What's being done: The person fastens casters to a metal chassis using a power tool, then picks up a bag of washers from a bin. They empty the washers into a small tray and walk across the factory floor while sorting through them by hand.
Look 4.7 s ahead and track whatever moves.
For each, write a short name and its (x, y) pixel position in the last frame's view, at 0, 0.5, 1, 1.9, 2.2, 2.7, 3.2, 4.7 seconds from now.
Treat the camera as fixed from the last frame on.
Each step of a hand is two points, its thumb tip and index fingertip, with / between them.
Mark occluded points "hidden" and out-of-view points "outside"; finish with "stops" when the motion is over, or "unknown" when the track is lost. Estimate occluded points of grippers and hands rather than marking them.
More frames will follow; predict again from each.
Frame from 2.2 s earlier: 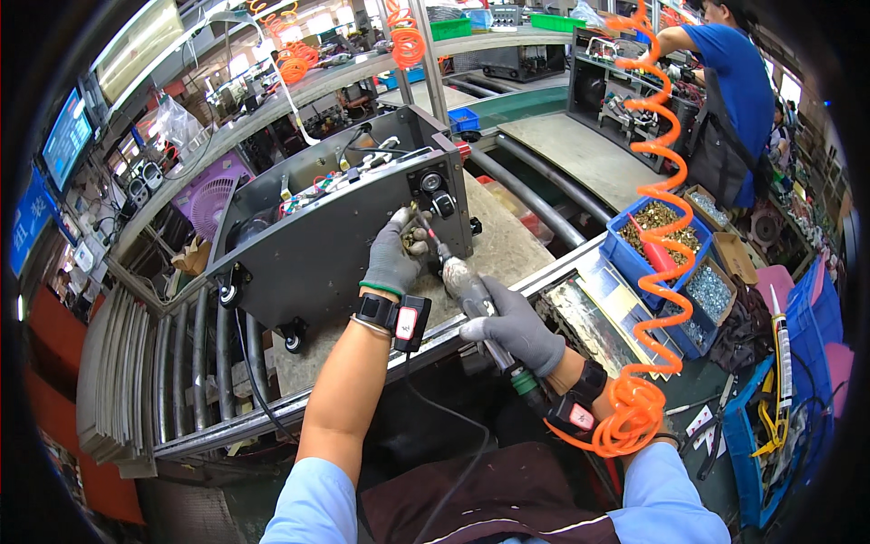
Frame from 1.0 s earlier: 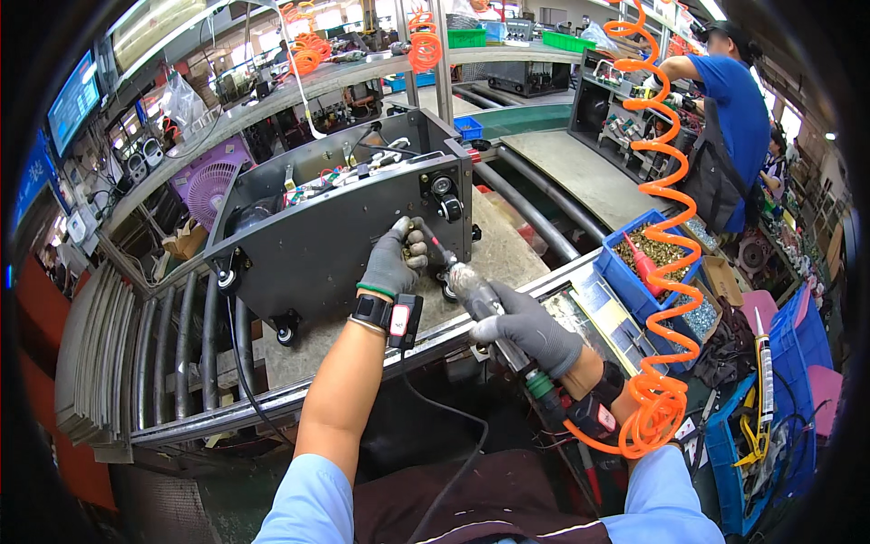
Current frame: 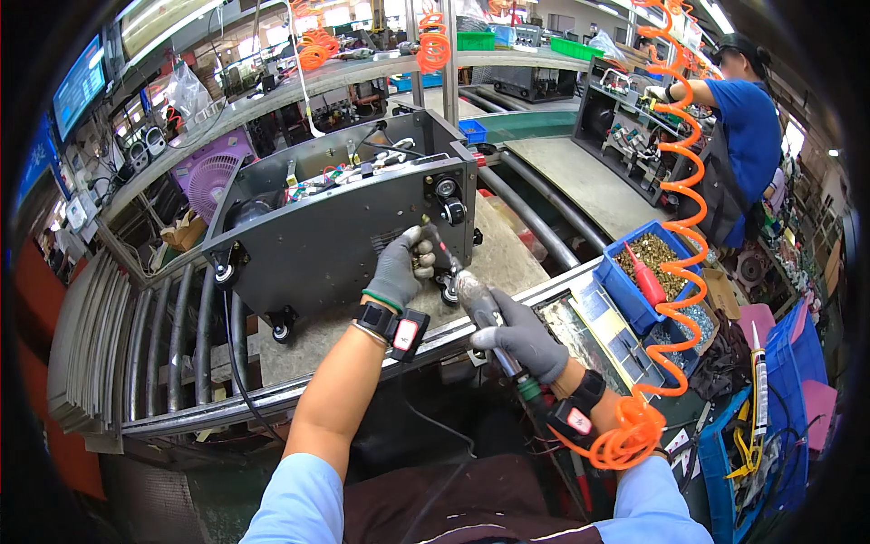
pneumatic screwdriver with orange coiled hose: (487, 316) (474, 292) (483, 313) (489, 335) (506, 278) (511, 265) (507, 330) (500, 379)
left hand: (422, 230)/(433, 231) (419, 260)/(428, 258) (410, 243)/(417, 245) (415, 236)/(429, 242) (414, 279)/(421, 266) (423, 280)/(432, 284) (425, 272)/(431, 276) (448, 297)/(457, 304)
right hand: (479, 341)/(473, 301) (460, 296)/(455, 272) (469, 331)/(470, 292) (480, 363)/(477, 313) (491, 291)/(488, 251) (495, 258)/(490, 252) (499, 362)/(499, 308) (495, 407)/(500, 356)

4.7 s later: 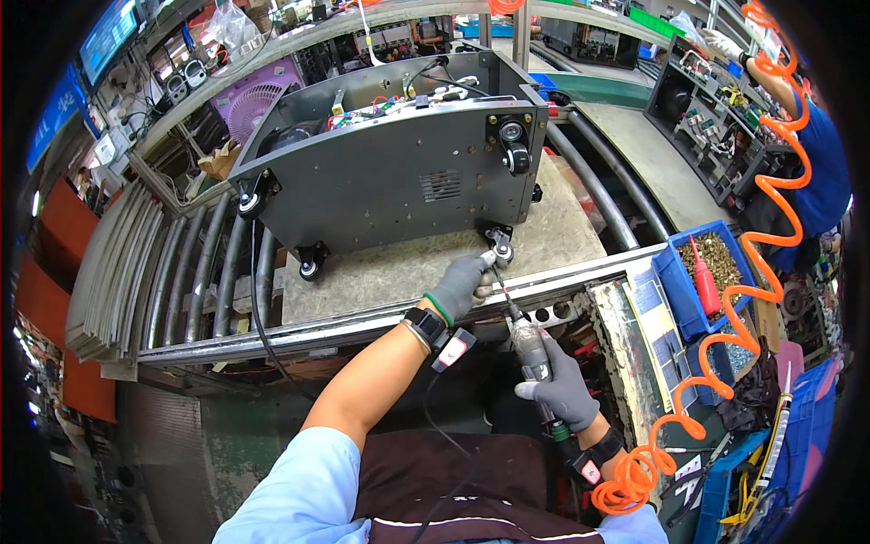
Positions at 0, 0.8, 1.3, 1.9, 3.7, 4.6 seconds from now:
pneumatic screwdriver with orange coiled hose: (533, 356) (552, 345) (546, 303) (546, 293) (542, 297) (539, 290)
black swivel caster: (500, 248) (510, 235) (511, 228) stops
left hand: (492, 254)/(501, 264) (499, 228)/(499, 237) (478, 229)/(464, 227) (482, 221)/(460, 224) stops
right hand: (521, 388)/(537, 331) (538, 369)/(552, 322) (531, 316)/(537, 286) (532, 315)/(553, 272) (531, 311)/(541, 272) (527, 302)/(536, 269)

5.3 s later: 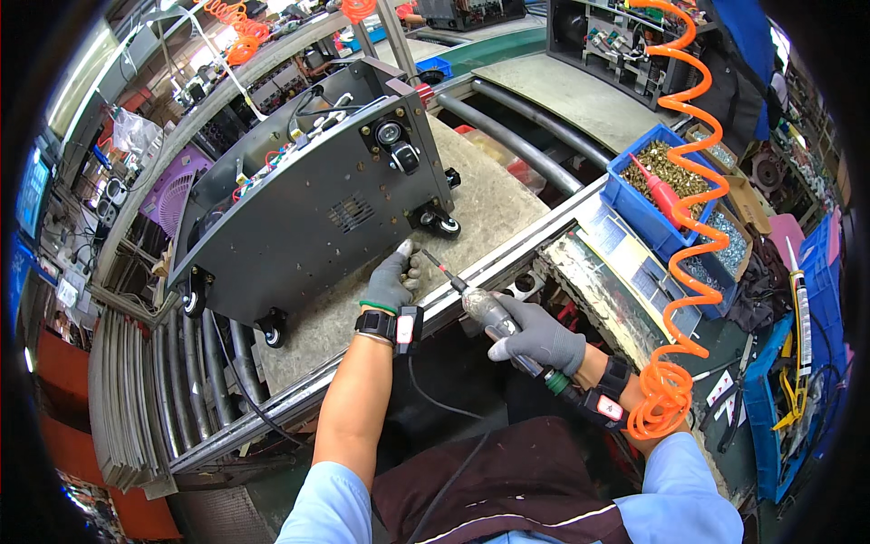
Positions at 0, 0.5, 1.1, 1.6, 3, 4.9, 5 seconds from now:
pneumatic screwdriver with orange coiled hose: (499, 324) (495, 327) (476, 301) (470, 298) (487, 325) (493, 337) (494, 336)
left hand: (406, 243)/(418, 247) (414, 251)/(422, 256) (413, 257)/(415, 253) (397, 266)/(400, 262) (406, 242)/(412, 251) stops
right hand: (495, 354)/(487, 302) (494, 358)/(489, 299) (464, 325)/(473, 278) (462, 322)/(476, 273) (487, 359)/(485, 290) (491, 372)/(484, 307) (491, 372)/(483, 307)

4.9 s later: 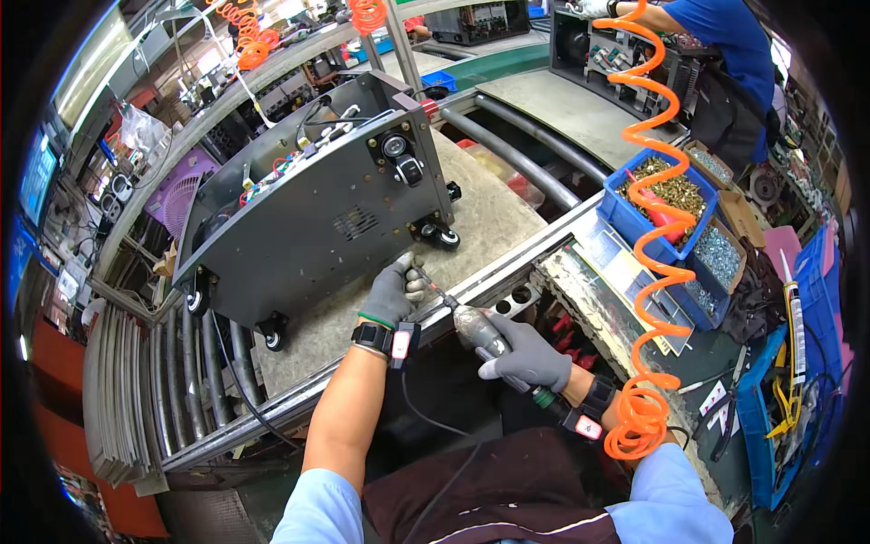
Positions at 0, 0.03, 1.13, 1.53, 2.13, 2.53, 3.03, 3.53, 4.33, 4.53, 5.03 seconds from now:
pneumatic screwdriver with orange coiled hose: (489, 341) (490, 341) (522, 303) (491, 290) (481, 287) (523, 338) (674, 412) (737, 374) (725, 355) stops
black swivel caster: (439, 235) (439, 235) (429, 226) (429, 237) (425, 233) (415, 239) stops
left hand: (409, 253)/(417, 262) (410, 252)/(417, 262) (434, 230)/(410, 224) (428, 239)/(418, 250) (424, 235)/(414, 243) (406, 242)/(386, 249) (636, 174)/(627, 182) (596, 278)/(594, 283) (470, 366)/(477, 369) (448, 387)/(456, 389) (400, 405)/(409, 406)
right hand: (486, 375)/(481, 313) (487, 375)/(480, 313) (511, 332)/(523, 278) (484, 316)/(495, 267) (476, 307)/(484, 262) (505, 367)/(519, 308) (638, 446)/(675, 395) (723, 368)/(743, 345) (722, 317)/(724, 305) (714, 303)/(716, 300) (716, 298)/(715, 293)

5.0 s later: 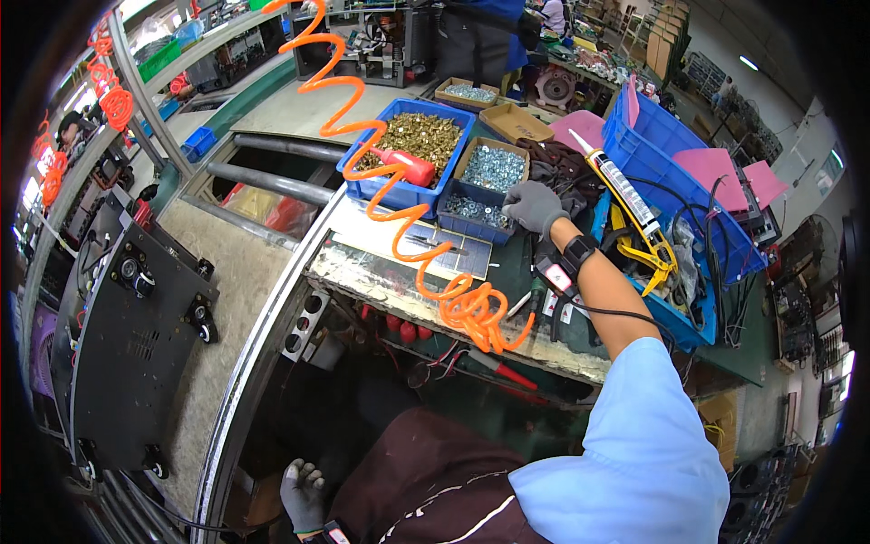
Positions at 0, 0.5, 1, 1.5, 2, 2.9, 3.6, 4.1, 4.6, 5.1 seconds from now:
left hand: (290, 467)/(299, 463) (289, 477)/(296, 472) (287, 476)/(295, 469) (286, 484)/(293, 477) (287, 482)/(295, 476) (293, 491)/(299, 490) (288, 492)/(295, 487) (289, 492)/(296, 487) (283, 490)/(290, 486) (295, 444)/(305, 439)
right hand: (510, 210)/(507, 206) (502, 211)/(503, 207) (519, 209)/(504, 209) (513, 243)/(511, 243) (525, 236)/(512, 237) (454, 202)/(453, 197) (452, 206)/(447, 201) (454, 209)/(443, 203) (527, 176)/(528, 184) (615, 321)/(621, 324)

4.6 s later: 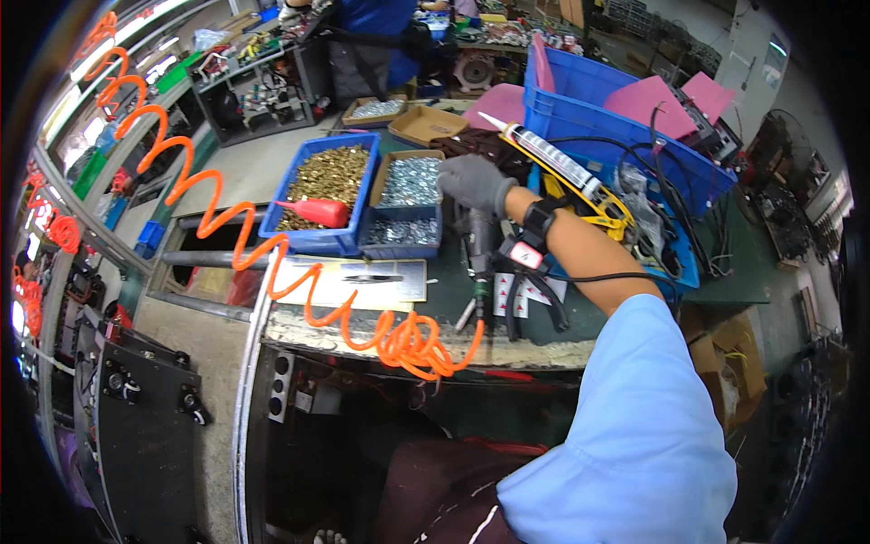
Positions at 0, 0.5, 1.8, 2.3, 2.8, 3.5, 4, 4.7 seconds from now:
left hand: (315, 539)/(321, 533) (305, 497)/(314, 489) (341, 329)/(367, 315) (266, 450)/(250, 434) (266, 495)/(238, 460) (266, 519)/(211, 482) (270, 520)/(230, 479) (276, 519)/(242, 475)
right hand: (438, 180)/(444, 186) (579, 297)/(588, 296) (608, 278)/(615, 292) (458, 447)/(474, 446) (397, 428)/(400, 424) (403, 381)/(406, 377) (400, 389)/(404, 387) (404, 442)/(408, 443)

